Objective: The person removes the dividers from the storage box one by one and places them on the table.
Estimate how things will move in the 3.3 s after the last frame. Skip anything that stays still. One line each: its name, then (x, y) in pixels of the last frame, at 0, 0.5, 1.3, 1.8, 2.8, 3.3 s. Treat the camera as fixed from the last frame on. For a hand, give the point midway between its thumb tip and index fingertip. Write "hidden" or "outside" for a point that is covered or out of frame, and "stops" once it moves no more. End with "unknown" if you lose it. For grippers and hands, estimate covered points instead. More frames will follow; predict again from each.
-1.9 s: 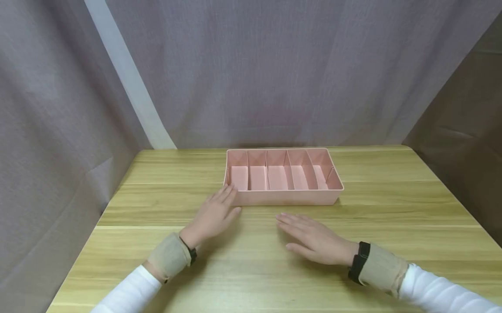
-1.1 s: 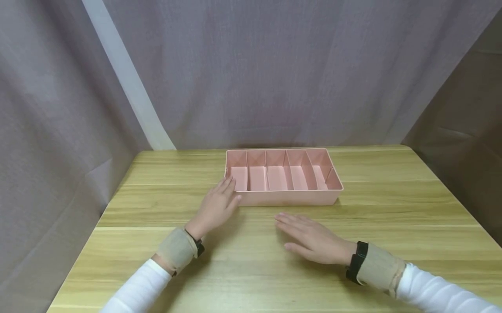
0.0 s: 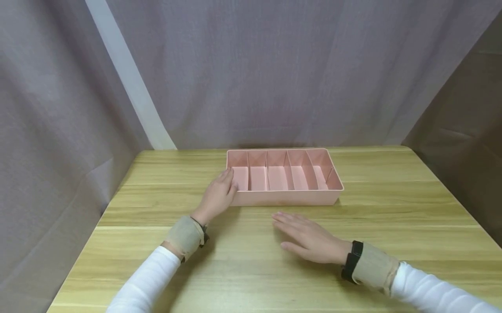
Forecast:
left hand: (244, 175) (243, 171) (239, 165) stops
right hand: (285, 231) (284, 231) (278, 231) (275, 229) (271, 205) (269, 194)

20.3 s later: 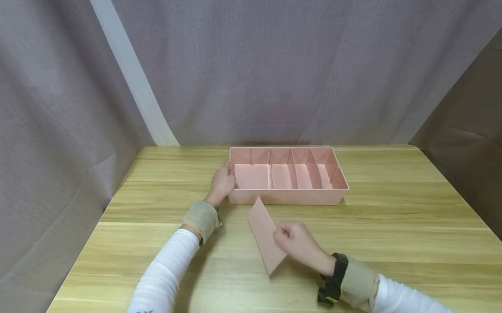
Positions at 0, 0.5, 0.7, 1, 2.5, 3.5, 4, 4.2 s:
pink plastic divider: (267, 236) (268, 237) (268, 237) (268, 238) (271, 244) (268, 250) stops
right hand: (287, 237) (289, 239) (289, 241) (290, 243) (294, 255) (295, 263) (295, 260) (295, 257)

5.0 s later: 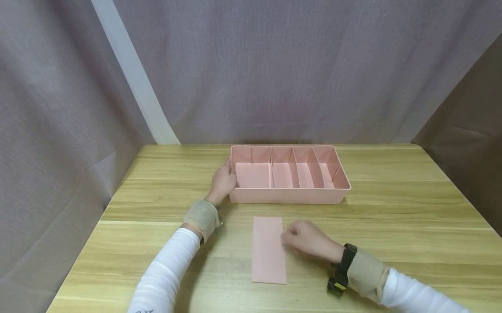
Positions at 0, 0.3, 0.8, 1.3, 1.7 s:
right hand: (295, 240) (294, 233) (295, 222) (294, 212) (294, 203)

